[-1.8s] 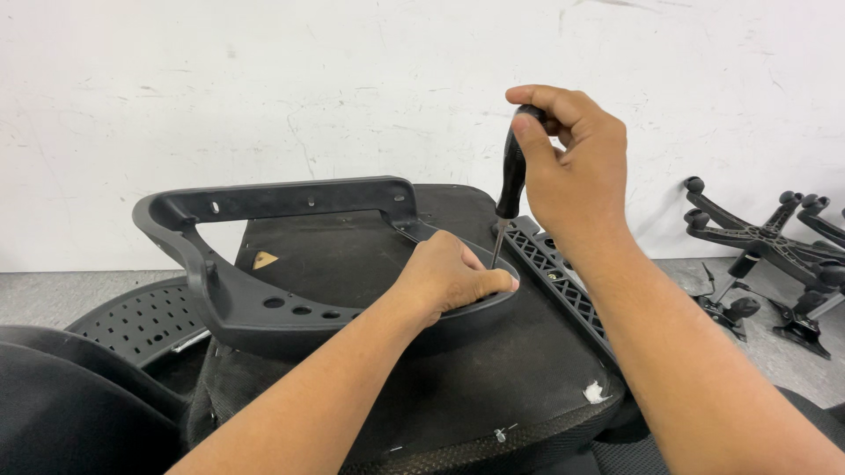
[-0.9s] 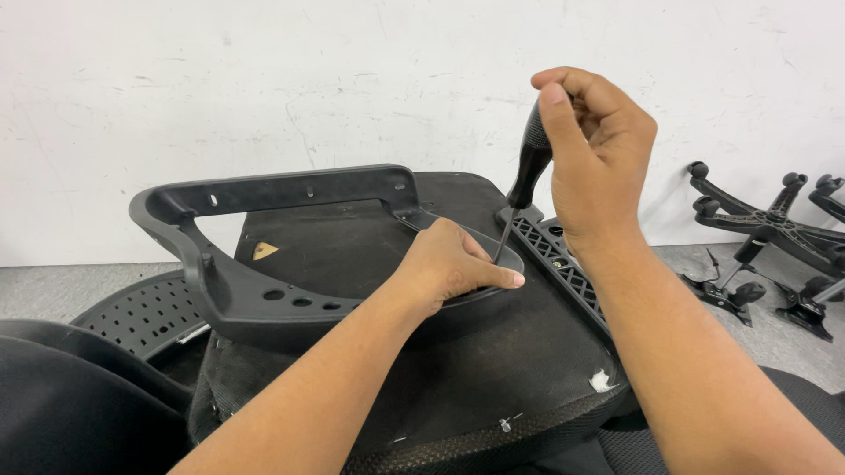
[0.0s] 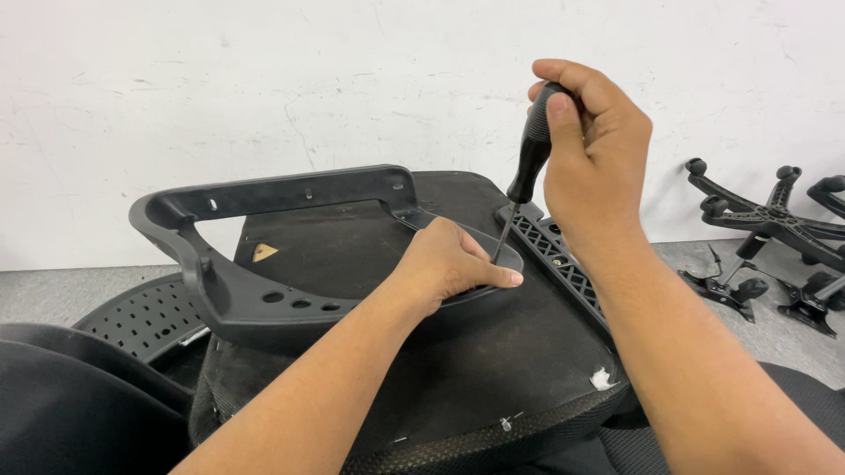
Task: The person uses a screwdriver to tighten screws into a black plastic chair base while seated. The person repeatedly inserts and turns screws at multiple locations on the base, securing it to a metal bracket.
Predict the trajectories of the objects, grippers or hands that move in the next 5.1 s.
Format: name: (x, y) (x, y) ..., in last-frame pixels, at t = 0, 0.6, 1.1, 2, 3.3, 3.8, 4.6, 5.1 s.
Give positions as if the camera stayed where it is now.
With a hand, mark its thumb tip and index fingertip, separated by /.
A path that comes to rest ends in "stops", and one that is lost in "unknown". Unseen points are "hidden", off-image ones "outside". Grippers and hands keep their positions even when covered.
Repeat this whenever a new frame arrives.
black-handled screwdriver: (527, 172) (529, 170) (524, 170) (529, 168) (509, 168) (508, 167) (511, 168) (519, 161)
right hand: (547, 98)/(532, 73) (556, 81)/(538, 54) (545, 86)/(530, 57) (557, 101)/(543, 68) (504, 107)/(506, 77) (507, 104)/(498, 72) (507, 107)/(515, 84) (515, 125)/(543, 56)

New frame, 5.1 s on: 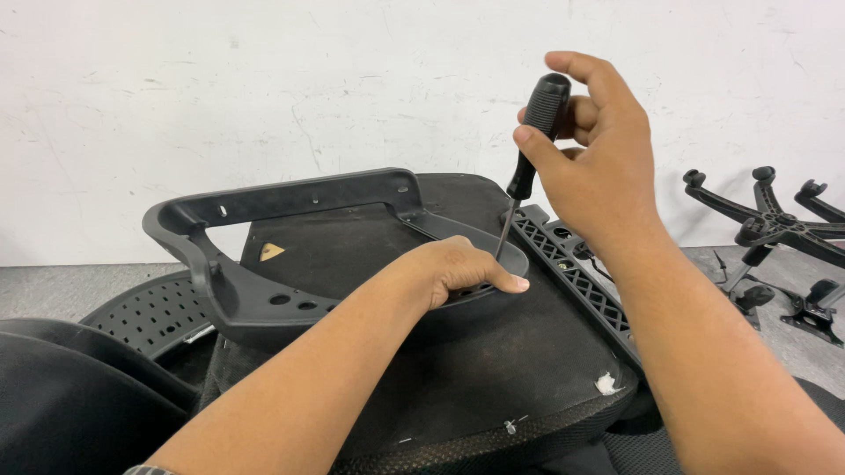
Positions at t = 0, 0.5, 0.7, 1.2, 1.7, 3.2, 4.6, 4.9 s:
black-handled screwdriver: (526, 166) (544, 163) (550, 161) (585, 184) (580, 226) (583, 232) (600, 229) (609, 232)
black plastic loop armrest: (277, 311) (278, 313) (276, 312) (277, 313) (278, 311) (279, 316) (274, 310) (257, 305)
left hand: (523, 287)/(505, 278) (524, 285)/(510, 276) (526, 286)/(509, 278) (496, 266)/(496, 262) (495, 256)/(487, 263) (495, 223)/(480, 254) (488, 314)/(465, 292) (462, 283)/(448, 273)
right hand: (522, 131)/(550, 64) (543, 140)/(577, 99) (550, 134)/(590, 92) (603, 155)/(638, 132) (598, 211)/(630, 209) (602, 217)/(627, 222) (635, 219)/(661, 225) (648, 223)/(672, 229)

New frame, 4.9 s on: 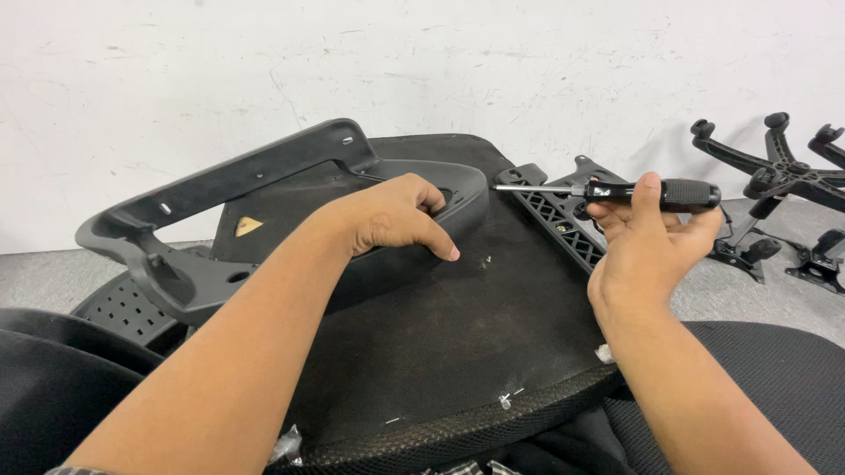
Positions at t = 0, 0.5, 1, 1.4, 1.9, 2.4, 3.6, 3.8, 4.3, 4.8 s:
black-handled screwdriver: (607, 193) (601, 212) (599, 214) (607, 212) (607, 210) (605, 210) (604, 200) (593, 196) (590, 191) (583, 191)
left hand: (447, 255)/(433, 245) (446, 253)/(438, 236) (445, 254)/(438, 233) (471, 197)/(460, 183) (499, 246)/(483, 232) (494, 249)/(483, 236) (479, 208)/(486, 194) (475, 202)/(479, 186) (466, 199)/(469, 182) (462, 194)/(463, 183)
right hand: (649, 181)/(676, 186) (636, 181)/(665, 175) (639, 181)/(660, 180) (662, 181)/(662, 187) (668, 179)/(652, 190) (667, 177)/(647, 192) (666, 174)/(644, 190) (652, 171)/(632, 185) (647, 168)/(632, 183) (636, 169)/(628, 185)

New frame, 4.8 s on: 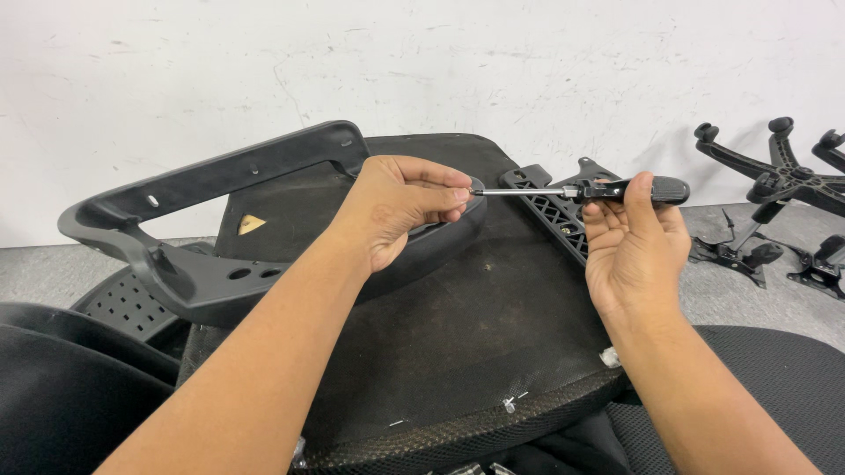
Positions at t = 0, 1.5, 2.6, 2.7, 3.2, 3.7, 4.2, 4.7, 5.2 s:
black-handled screwdriver: (589, 191) (584, 194) (789, 236) (796, 250) (799, 295) (790, 301) (788, 304) (783, 304) (754, 286)
left hand: (467, 193)/(468, 183) (466, 204)/(470, 187) (649, 279)/(637, 252) (665, 285)/(643, 282) (689, 304)/(636, 315) stops
right hand: (643, 170)/(634, 186) (621, 174)/(615, 183) (820, 215)/(837, 216) (818, 226)/(835, 236) (810, 271)/(838, 264) (798, 276)/(827, 269) (800, 282)/(829, 274) (783, 283)/(836, 238) (765, 264)/(793, 227)

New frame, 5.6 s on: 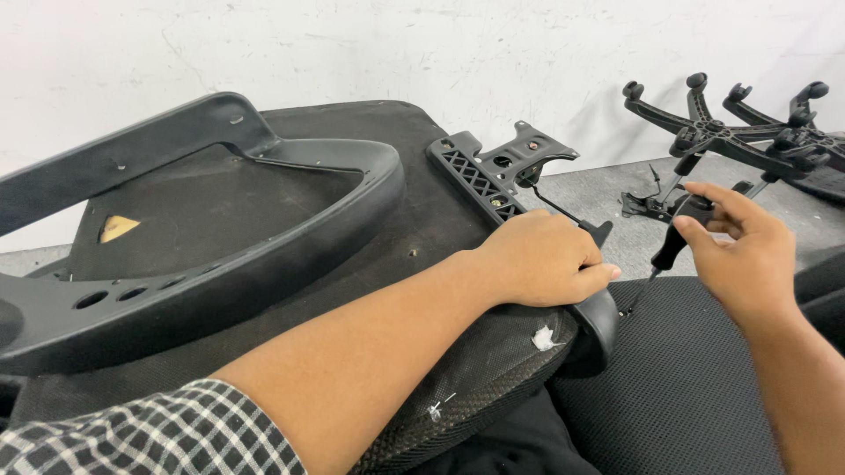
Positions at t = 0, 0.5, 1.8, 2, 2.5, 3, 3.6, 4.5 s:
right hand: (679, 224)/(690, 189) (687, 225)/(703, 193) (683, 242)/(686, 202) (671, 251)/(677, 210) (689, 241)/(694, 201) (685, 239)/(698, 206) (691, 234)/(702, 203) (690, 236)/(704, 202)

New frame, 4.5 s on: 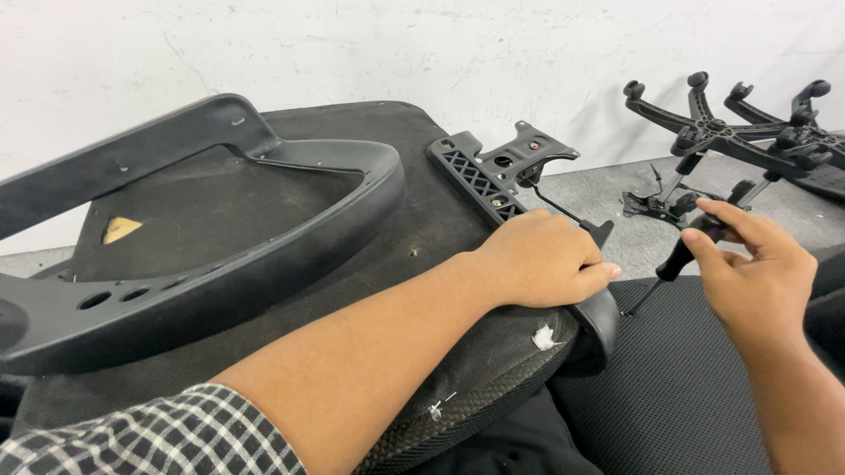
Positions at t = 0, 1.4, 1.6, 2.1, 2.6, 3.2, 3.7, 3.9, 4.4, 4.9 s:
right hand: (691, 234)/(705, 200) (708, 225)/(716, 197) (692, 228)/(707, 204) (711, 234)/(709, 208) (697, 223)/(706, 205) (703, 232)/(718, 205) (711, 247)/(720, 207) (693, 245)/(731, 209) (694, 248)/(727, 233) (684, 253)/(704, 243)

